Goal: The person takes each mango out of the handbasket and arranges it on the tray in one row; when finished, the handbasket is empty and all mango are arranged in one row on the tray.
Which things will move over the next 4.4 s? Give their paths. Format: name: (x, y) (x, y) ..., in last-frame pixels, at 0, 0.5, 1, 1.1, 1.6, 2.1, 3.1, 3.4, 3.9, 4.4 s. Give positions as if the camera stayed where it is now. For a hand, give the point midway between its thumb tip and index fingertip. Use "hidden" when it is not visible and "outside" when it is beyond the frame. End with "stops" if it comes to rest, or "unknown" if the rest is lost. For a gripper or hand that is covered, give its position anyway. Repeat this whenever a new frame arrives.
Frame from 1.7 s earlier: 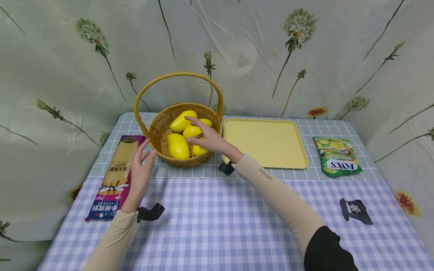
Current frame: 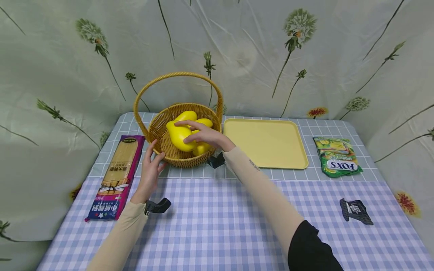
yellow mango: (180, 135) (216, 127) (238, 134) (239, 137) (234, 140) stops
yellow mango: (202, 146) (202, 146) (202, 146) (202, 146) (202, 146) (202, 146) (201, 146) (195, 148) (193, 148) (192, 143)
right hand: (177, 133) (214, 124) (236, 131) (236, 133) (231, 136) (236, 128) (191, 132) (185, 138) (186, 142) (186, 137)

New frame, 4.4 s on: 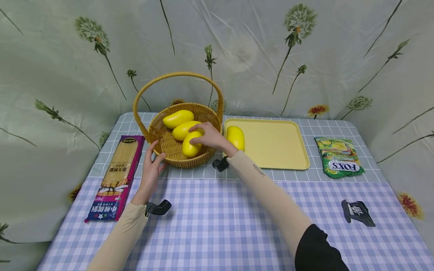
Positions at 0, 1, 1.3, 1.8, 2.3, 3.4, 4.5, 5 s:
yellow mango: (193, 144) (246, 132) (257, 138) (254, 141) stops
yellow mango: (186, 130) (186, 130) (186, 130) (186, 130) (186, 130) (186, 130) (183, 140) (184, 150)
right hand: (187, 137) (247, 124) (259, 131) (256, 134) (259, 127) (191, 118) (183, 132) (179, 143)

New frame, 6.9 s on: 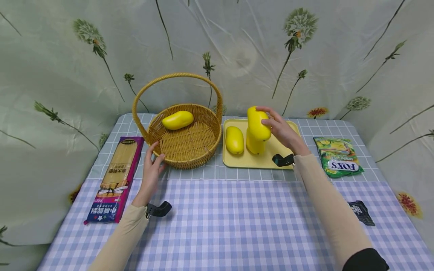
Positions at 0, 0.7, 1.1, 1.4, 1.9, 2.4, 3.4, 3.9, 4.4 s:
yellow mango: (258, 123) (278, 141) (274, 142) stops
right hand: (257, 114) (277, 131) (275, 133) (276, 133) (281, 126) (251, 121) (182, 112) (172, 117) (174, 127)

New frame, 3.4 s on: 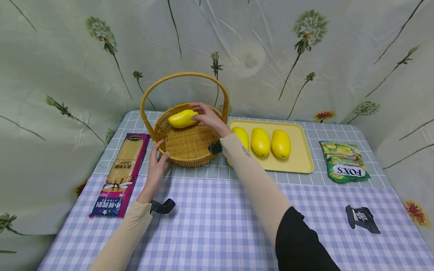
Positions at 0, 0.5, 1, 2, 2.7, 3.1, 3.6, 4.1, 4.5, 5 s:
yellow mango: (183, 119) (180, 119) (185, 127) (189, 130) (220, 128) (251, 128) (284, 129) (305, 140) (301, 145) (300, 145)
right hand: (188, 111) (179, 116) (180, 125) (191, 121) (227, 121) (258, 118) (291, 118) (309, 127) (302, 133) (300, 133)

